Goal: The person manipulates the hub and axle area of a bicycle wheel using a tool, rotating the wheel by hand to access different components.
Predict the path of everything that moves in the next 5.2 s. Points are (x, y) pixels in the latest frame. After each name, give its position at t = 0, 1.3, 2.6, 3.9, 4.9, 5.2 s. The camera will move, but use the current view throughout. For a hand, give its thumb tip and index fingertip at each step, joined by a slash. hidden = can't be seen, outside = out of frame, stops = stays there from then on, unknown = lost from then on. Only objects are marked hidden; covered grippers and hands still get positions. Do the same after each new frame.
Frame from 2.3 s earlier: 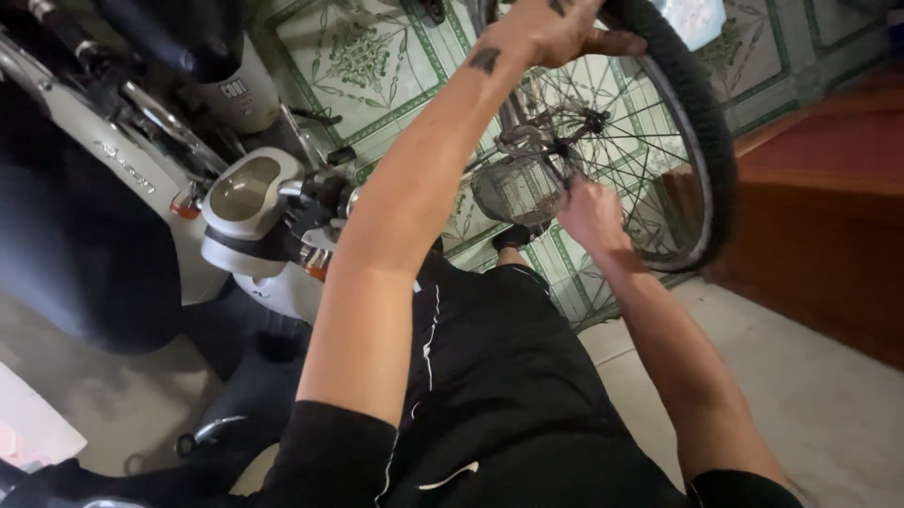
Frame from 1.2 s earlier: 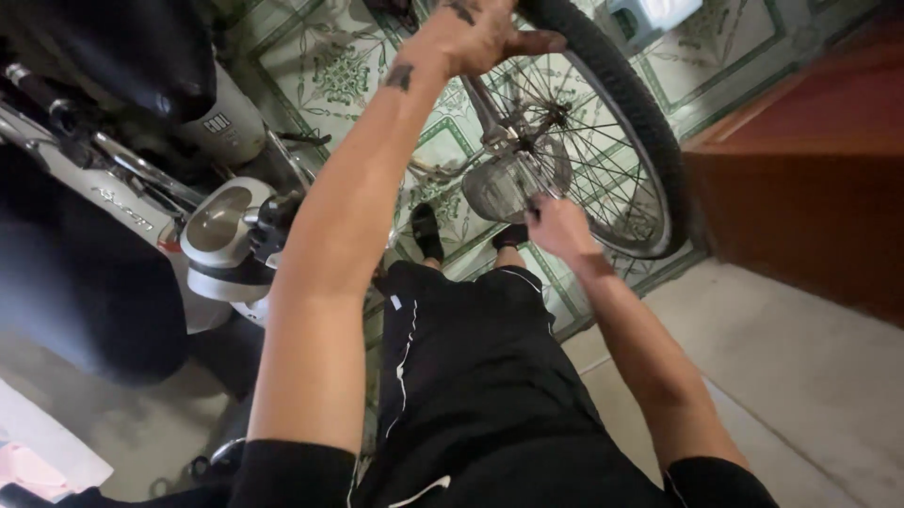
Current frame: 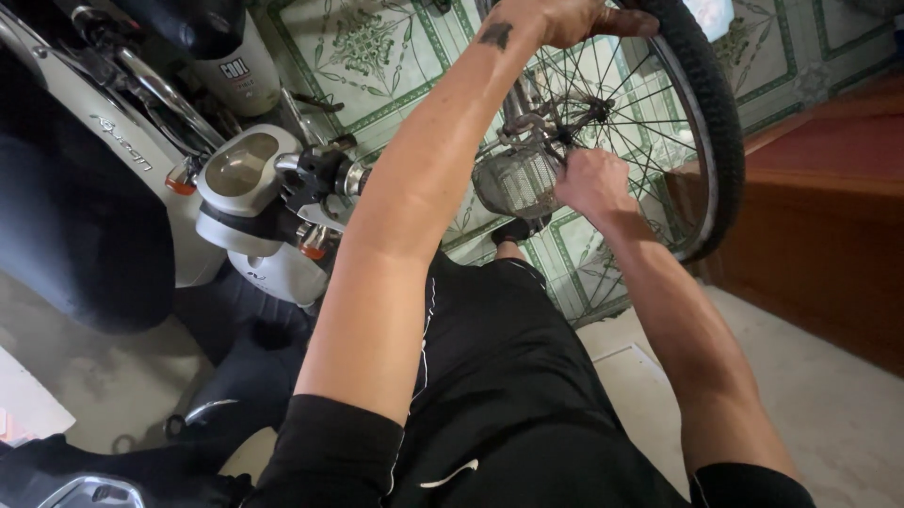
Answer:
metal wrench: (557, 157) (557, 158) (556, 181) (563, 160) (566, 155) (562, 145)
left hand: (630, 17)/(633, 19) (651, 37)/(635, 22) (629, 31)/(623, 28) (657, 32)/(631, 6) (670, 44)/(651, 25) (674, 43)/(658, 15)
right hand: (563, 171)/(576, 179) (562, 175)/(576, 179) (552, 207)/(560, 206) (569, 180)/(578, 181) (570, 166)/(590, 167) (568, 159)/(586, 152)

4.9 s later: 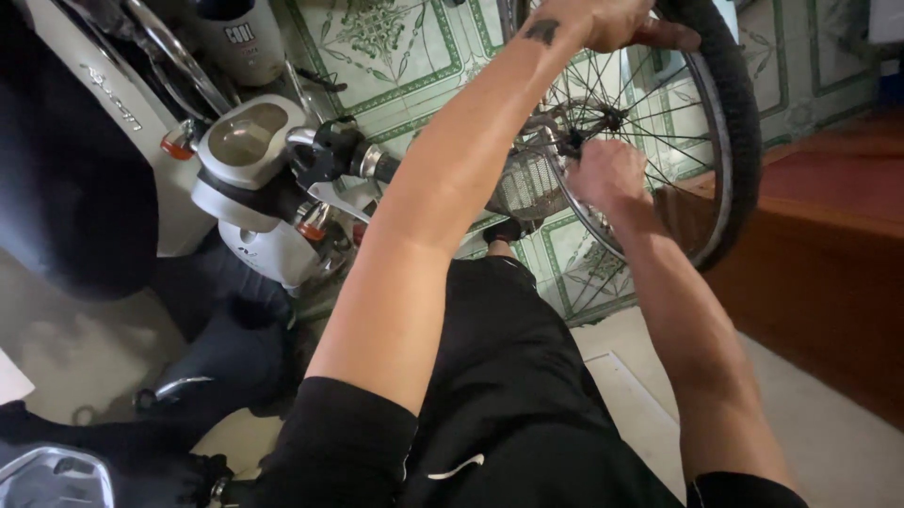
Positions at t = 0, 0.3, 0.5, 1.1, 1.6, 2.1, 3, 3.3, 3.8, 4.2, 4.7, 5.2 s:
metal wrench: (569, 152) (566, 143) (565, 144) (570, 160) (574, 164) (572, 156) (571, 167) (571, 169) (567, 163) (566, 158) (574, 175) (575, 170)
spoked bicycle wheel with black tire: (630, 124) (624, 119) (622, 119) (626, 128) (627, 129) (626, 126) (625, 130) (625, 128) (634, 118) (655, 114) (643, 115) (632, 124)
left hand: (688, 46)/(668, 26) (690, 46)/(675, 17) (686, 47)/(670, 22) (688, 46)/(649, 46) (693, 48)/(657, 49) (697, 47)/(666, 32) (686, 49)/(668, 44) (690, 47)/(681, 42) (696, 35)/(674, 19) (692, 21)/(698, 12) (674, 16)/(664, 21) (680, 42)/(657, 34)
right hand: (572, 164)/(592, 167) (571, 157)/(589, 152) (573, 159)/(591, 155) (574, 179)/(595, 181) (583, 183)/(599, 189) (579, 171)/(593, 174) (578, 182)/(586, 183) (578, 185)/(586, 183) (569, 182)/(576, 175) (563, 168)/(568, 163) (571, 193)/(578, 188) (574, 182)/(582, 185)

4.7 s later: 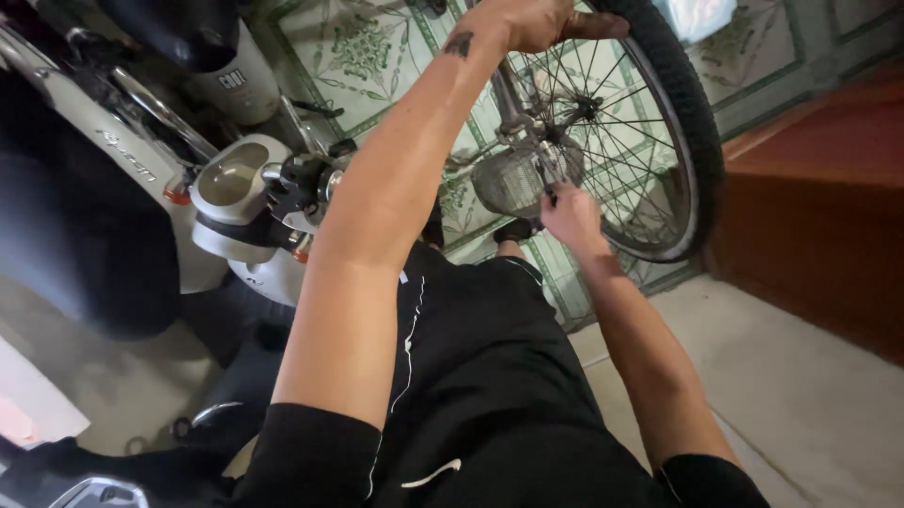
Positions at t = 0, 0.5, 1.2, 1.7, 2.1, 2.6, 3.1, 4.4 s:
metal wrench: (547, 176) (544, 173) (551, 166) (553, 168) (547, 165) (548, 171) (548, 170) (522, 171)
spoked bicycle wheel with black tire: (593, 116) (580, 126) (584, 131) stops
left hand: (608, 18)/(603, 23) (612, 43)/(595, 37) (614, 47)/(610, 41) (599, 8)/(622, 19) (602, 21)/(620, 28) (604, 28)/(619, 36) (612, 35)/(618, 38) (576, 31)/(607, 25)
right hand: (544, 195)/(553, 189) (543, 185)/(553, 187) (551, 179)/(553, 175) (556, 183)/(559, 174) (550, 177)/(555, 176) (552, 186)/(555, 180) (552, 183)/(554, 178) (520, 180)/(524, 176)

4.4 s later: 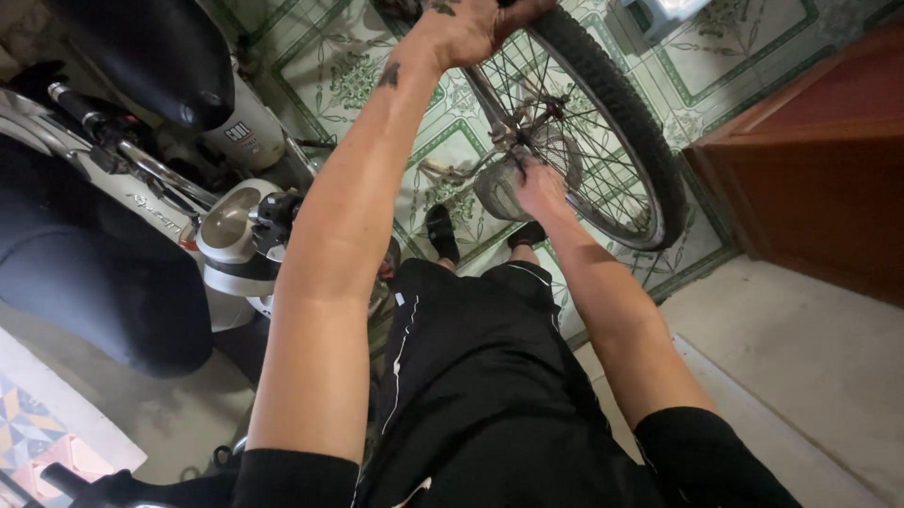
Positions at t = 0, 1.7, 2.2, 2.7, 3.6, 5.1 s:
right hand: (517, 172)/(522, 168) (533, 170)/(540, 157) (534, 173)/(537, 158) (533, 172)/(538, 166) (509, 160)/(514, 160) (529, 175)/(534, 167)

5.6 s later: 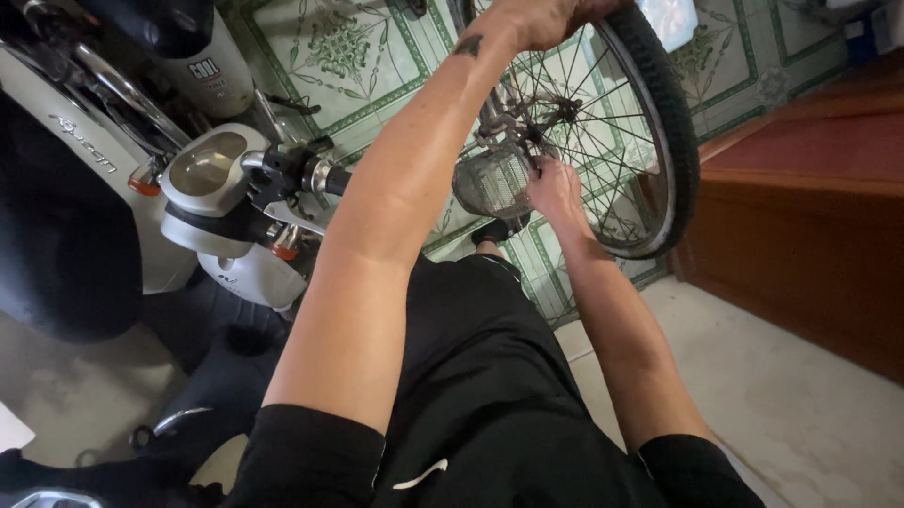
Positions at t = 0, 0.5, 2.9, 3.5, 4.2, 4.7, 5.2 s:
metal wrench: (535, 161) (531, 161) (508, 157) (490, 170) (505, 166) (495, 162) (476, 203)
spoked bicycle wheel with black tire: (575, 116) (572, 117) hidden (582, 123) (595, 117) (595, 117) hidden
right hand: (533, 171)/(534, 163) (531, 171)/(533, 162) (498, 166)/(510, 166) (474, 168)/(471, 171) (514, 153)/(510, 159) (480, 167)/(480, 170) (465, 217)/(472, 212)

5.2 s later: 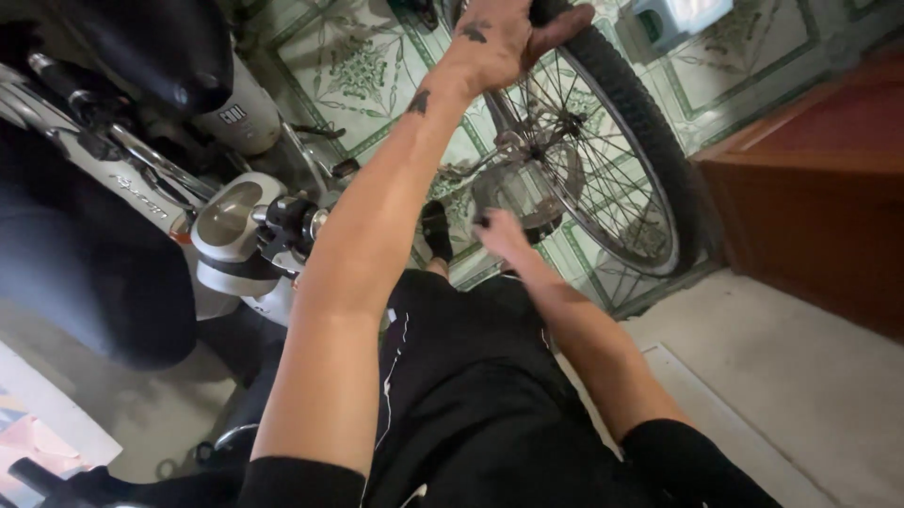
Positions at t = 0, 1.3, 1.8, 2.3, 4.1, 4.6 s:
metal wrench: (487, 212) (546, 176) (545, 170) (547, 169) (540, 176) (540, 171)
right hand: (475, 227)/(484, 221) (553, 195)/(558, 195) (557, 194)/(560, 191) (556, 191)/(561, 191) (541, 200)/(546, 192) (541, 190)/(547, 189)

